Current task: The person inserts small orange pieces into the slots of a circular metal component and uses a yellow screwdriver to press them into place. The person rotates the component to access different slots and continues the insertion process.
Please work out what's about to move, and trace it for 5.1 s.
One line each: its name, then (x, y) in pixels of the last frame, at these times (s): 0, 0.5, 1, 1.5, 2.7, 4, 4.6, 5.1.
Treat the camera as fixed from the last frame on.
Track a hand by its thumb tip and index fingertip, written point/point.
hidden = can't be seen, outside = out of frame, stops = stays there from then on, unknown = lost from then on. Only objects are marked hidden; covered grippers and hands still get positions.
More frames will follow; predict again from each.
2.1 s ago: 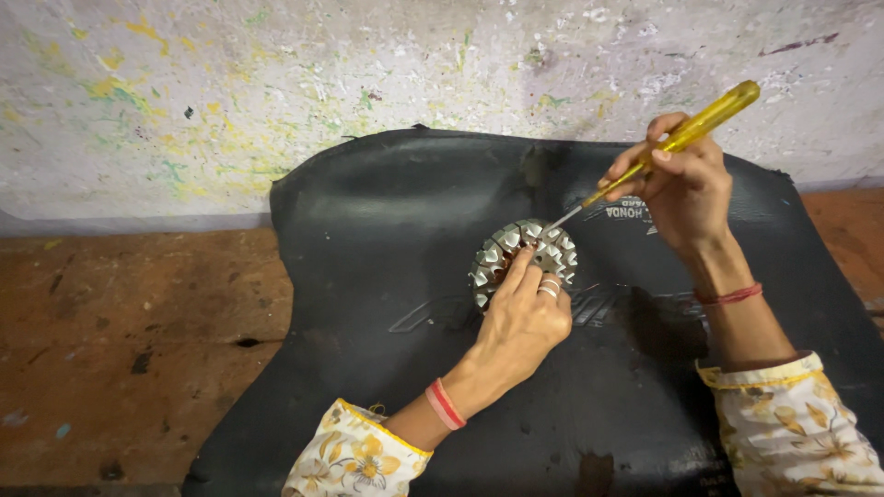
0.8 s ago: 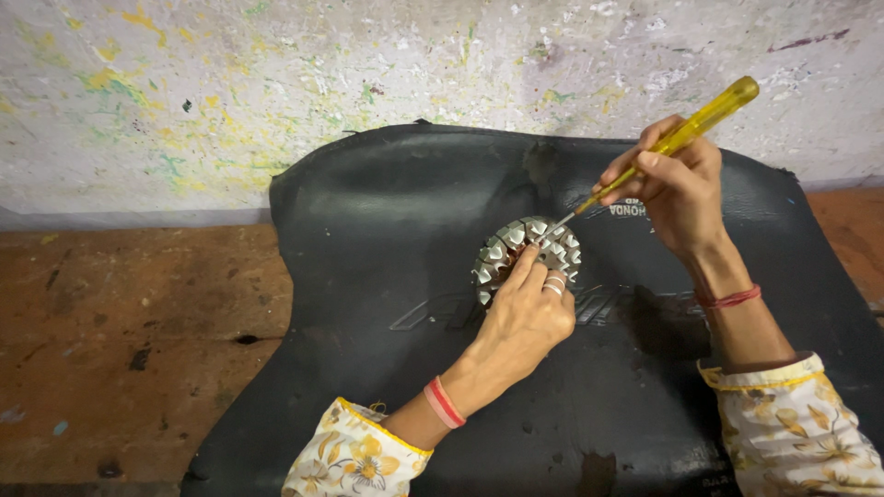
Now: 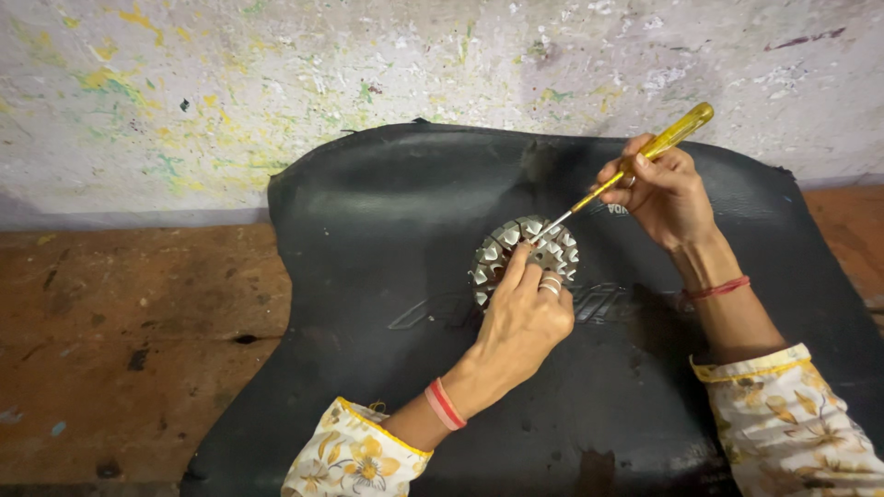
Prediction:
yellow screwdriver: (622, 174) (618, 181) (637, 183) (665, 163) (634, 305) stops
left hand: (550, 298)/(554, 287) (551, 301)/(554, 291) (547, 298)/(551, 292) (545, 313)/(551, 307) (563, 323)/(563, 322) (547, 240)/(546, 231) (542, 236)/(540, 226) (534, 226)/(530, 223)
right hand: (640, 156)/(627, 154) (630, 170)/(626, 164) (647, 180)/(643, 173) (669, 141)/(655, 145) (544, 242)/(514, 215) (569, 276)/(573, 255) (548, 273)/(556, 251) (550, 264)/(546, 251)

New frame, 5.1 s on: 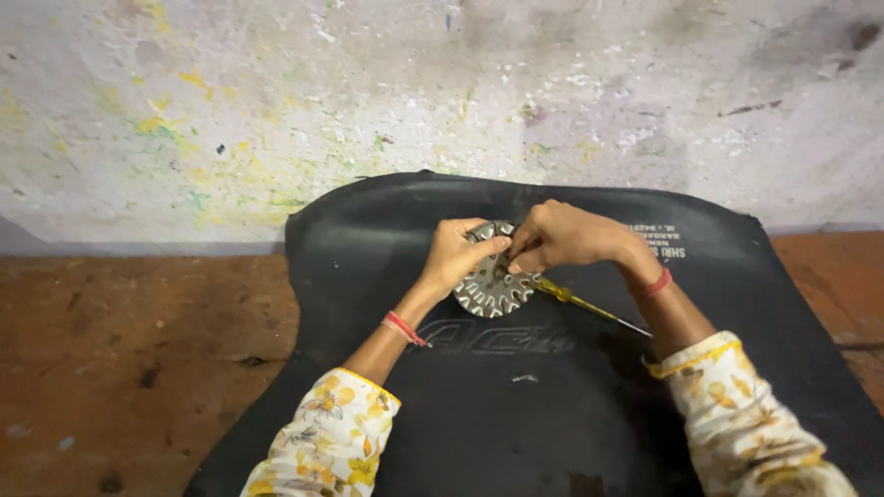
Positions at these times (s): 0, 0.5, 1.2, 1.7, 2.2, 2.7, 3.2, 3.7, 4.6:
left hand: (504, 241)/(502, 240) (484, 232)/(486, 226) (487, 233)/(491, 243) (430, 348)/(421, 315) (386, 439)/(383, 417) (384, 443)/(384, 425) (396, 453)/(401, 436) (510, 273)/(507, 244) (514, 282)/(506, 246)
right hand: (514, 269)/(512, 260) (530, 259)/(519, 259) (507, 287)/(515, 269) (514, 264)/(518, 273) (526, 263)/(523, 260) (534, 253)/(525, 252) (520, 284)/(509, 283) (540, 258)/(537, 258) (519, 216)/(518, 211)

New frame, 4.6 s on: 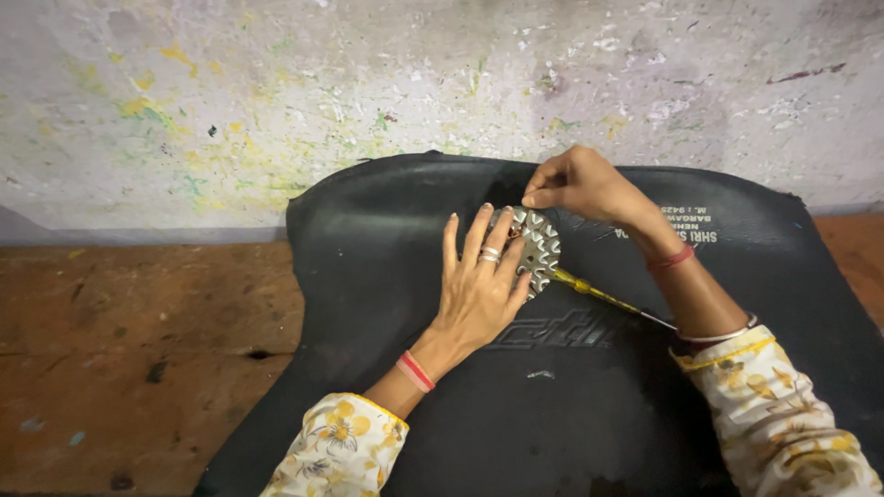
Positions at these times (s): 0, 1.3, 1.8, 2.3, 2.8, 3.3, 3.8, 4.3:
left hand: (528, 276)/(519, 237) (503, 207)/(510, 193) (502, 214)/(511, 201) (497, 217)/(505, 209) (497, 214)/(501, 206) (499, 213)/(506, 209) (497, 209)/(510, 211) (499, 210)/(513, 217)
right hand: (532, 203)/(531, 197) (526, 189)/(528, 181) (521, 202)/(523, 190) (530, 227)/(523, 218) (532, 234)/(521, 223) (543, 247)/(531, 236) (553, 271)/(536, 261) (557, 262)/(543, 253)

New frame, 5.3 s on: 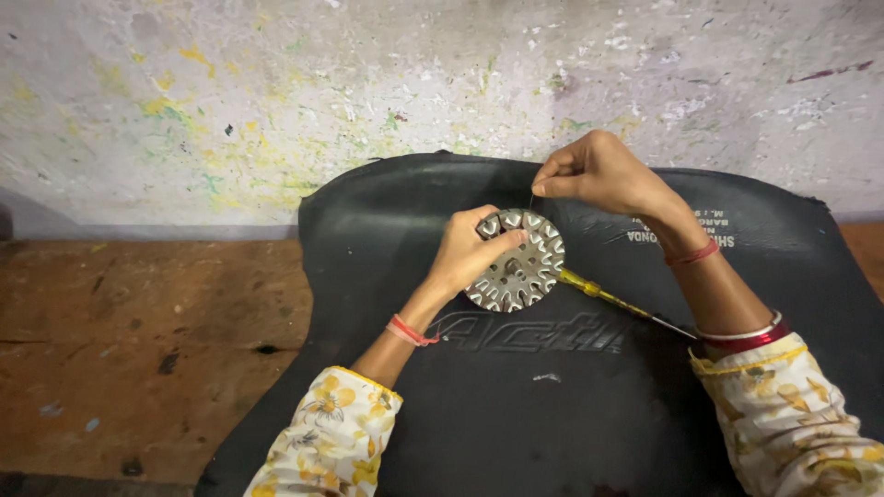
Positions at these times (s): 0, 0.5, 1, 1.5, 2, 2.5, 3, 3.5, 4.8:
left hand: (520, 235)/(514, 234) (520, 234)/(516, 228) (514, 227)/(523, 225) (491, 212)/(493, 207) (488, 207)/(492, 211) (490, 208)/(487, 227) (504, 213)/(500, 221) (522, 238)/(512, 226) (495, 212)/(512, 216)
right hand: (539, 191)/(536, 186) (532, 190)/(530, 187) (523, 205)/(520, 206) (513, 198)/(515, 198) (522, 219)/(513, 210) (532, 229)/(522, 220) (545, 271)/(528, 265) (549, 207)/(544, 202) (526, 211)/(521, 210)

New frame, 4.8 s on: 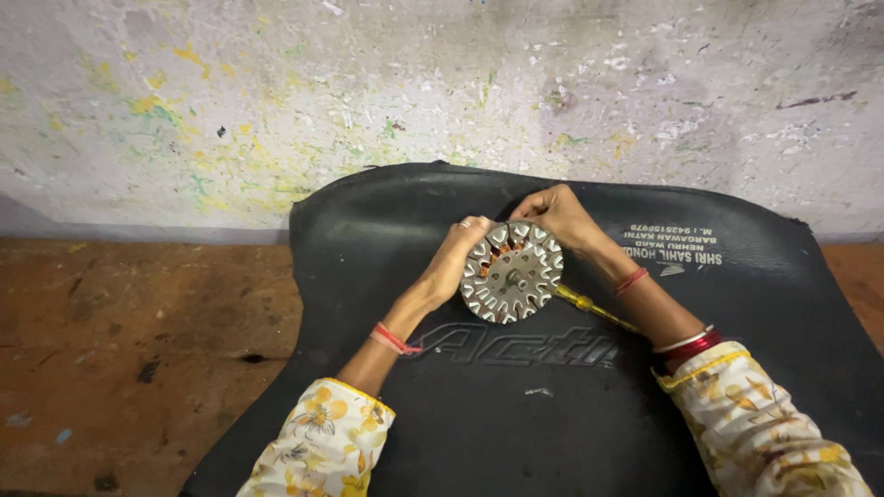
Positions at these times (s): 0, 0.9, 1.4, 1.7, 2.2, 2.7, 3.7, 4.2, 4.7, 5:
left hand: (487, 225)/(503, 229) (462, 206)/(489, 203) (473, 216)/(493, 207) (481, 221)/(498, 212) (484, 226)/(496, 216) (484, 226)/(500, 223) (512, 241)/(500, 219) (510, 246)/(506, 236) unknown
right hand: (517, 223)/(512, 222) (512, 206)/(511, 205) (514, 214)/(511, 210) (520, 222)/(515, 213) (528, 224)/(523, 215) (532, 226)/(526, 218) (549, 283)/(531, 276) (548, 218)/(543, 212) (531, 208)/(529, 204) (532, 207)/(530, 203)

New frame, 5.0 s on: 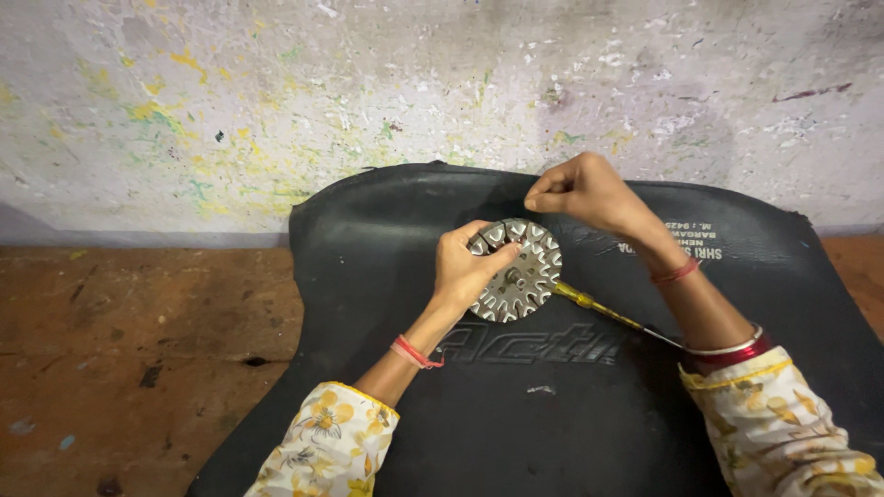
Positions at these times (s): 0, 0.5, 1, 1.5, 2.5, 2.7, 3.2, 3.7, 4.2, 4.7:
left hand: (517, 247)/(510, 234) (476, 213)/(502, 216) (474, 224)/(496, 209) (478, 215)/(488, 215) (483, 216)/(494, 220) (484, 218)/(489, 216) (472, 211)/(484, 211) (511, 244)/(504, 226) (516, 252)/(506, 237) (515, 254)/(506, 235)
right hand: (534, 205)/(531, 201) (521, 230)/(513, 229) (522, 212)/(519, 211) (522, 223)/(516, 216) (537, 267)/(525, 261) (540, 266)/(528, 260) (543, 283)/(535, 278) (552, 303)/(544, 299) (542, 217)/(536, 212) (526, 214)/(522, 212)

